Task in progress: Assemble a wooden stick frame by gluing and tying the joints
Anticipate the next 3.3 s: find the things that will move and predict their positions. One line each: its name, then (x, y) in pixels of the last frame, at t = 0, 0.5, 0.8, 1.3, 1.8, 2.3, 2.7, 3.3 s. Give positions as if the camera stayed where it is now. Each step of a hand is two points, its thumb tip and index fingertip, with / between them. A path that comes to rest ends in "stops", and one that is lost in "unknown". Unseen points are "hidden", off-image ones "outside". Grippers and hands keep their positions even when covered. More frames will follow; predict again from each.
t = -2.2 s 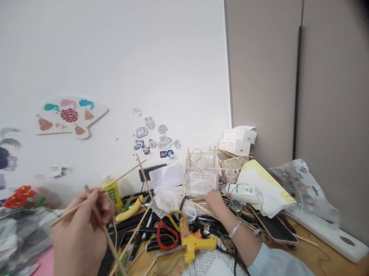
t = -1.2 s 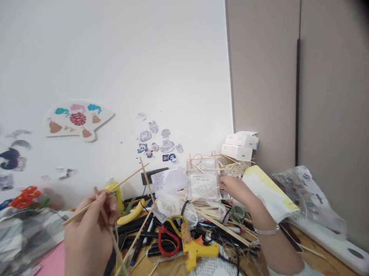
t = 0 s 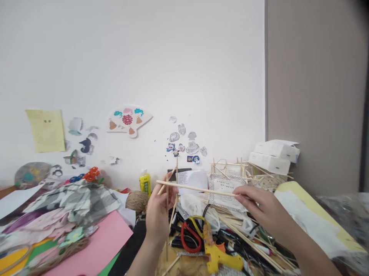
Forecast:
wooden stick frame: (170, 201) (170, 190) (170, 192) (174, 210) (175, 208) (167, 194) (169, 211) (151, 188)
single wooden stick: (197, 189) (203, 196) (202, 196) (197, 215) (196, 215) (191, 198) (195, 194) (245, 198)
left hand: (169, 189)/(171, 175) (167, 183)/(172, 186) (170, 185)/(174, 190) (179, 193)/(182, 201) (179, 192)/(183, 197) (169, 182)/(171, 187) (172, 181)/(170, 189) (190, 206)/(190, 209)
right hand: (236, 194)/(234, 201) (236, 202)/(233, 210) (234, 204)/(238, 215) (218, 236)/(220, 247) (214, 238)/(218, 250) (220, 210)/(226, 222) (226, 198)/(228, 208) (233, 193)/(235, 202)

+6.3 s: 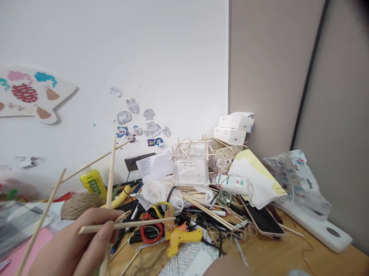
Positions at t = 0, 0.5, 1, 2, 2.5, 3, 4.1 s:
wooden stick frame: hidden hidden (100, 209) (147, 207) hidden hidden (104, 226)
single wooden stick: hidden hidden hidden (95, 261) outside outside (172, 219)

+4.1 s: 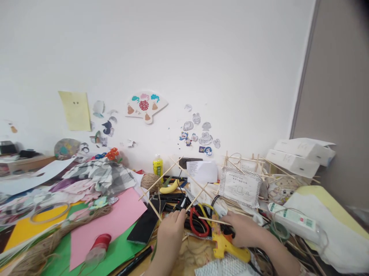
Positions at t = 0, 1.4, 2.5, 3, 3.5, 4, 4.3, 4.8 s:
wooden stick frame: (172, 198) (189, 202) (193, 203) stops
single wooden stick: (217, 221) hidden (238, 194) (238, 194) (244, 192) (239, 194) (239, 194) (234, 195)
yellow hot glue gun: (224, 245) hidden (247, 211) (248, 211) (252, 210) (249, 212) (248, 212) (243, 210)
left hand: (183, 216)/(186, 213) (193, 222)/(196, 226) (195, 226)/(199, 230) stops

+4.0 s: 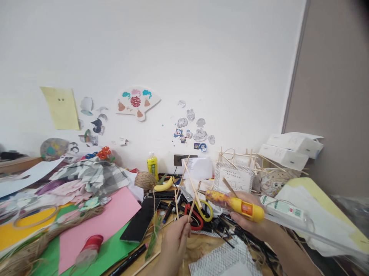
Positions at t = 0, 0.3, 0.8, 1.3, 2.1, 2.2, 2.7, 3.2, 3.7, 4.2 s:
wooden stick frame: (187, 201) (187, 201) (187, 201) (153, 188) (167, 191) (174, 193) (186, 200) (187, 201) (187, 201) (191, 201)
single wooden stick: (231, 189) (231, 190) (227, 190) (194, 220) (211, 205) (212, 197) (208, 198) (208, 198) (210, 197) (212, 196)
yellow hot glue gun: (240, 206) (240, 206) (235, 205) (198, 225) (196, 261) stops
left hand: (189, 223)/(193, 226) (188, 223)/(193, 226) (189, 225)/(193, 228) (159, 206)/(161, 204) (170, 210)/(174, 212) (176, 213)/(179, 220) (186, 222)/(187, 237) (186, 225)/(190, 235) (186, 229)/(188, 240) (188, 233)/(194, 240)
right hand: (229, 211)/(220, 207) (228, 212)/(221, 208) (225, 210)/(219, 207) (202, 231)/(205, 228) (226, 206)/(217, 211) (229, 201)/(216, 198) (228, 202)/(223, 203) (227, 201)/(223, 203) (230, 199)/(224, 202) (234, 201)/(226, 203)

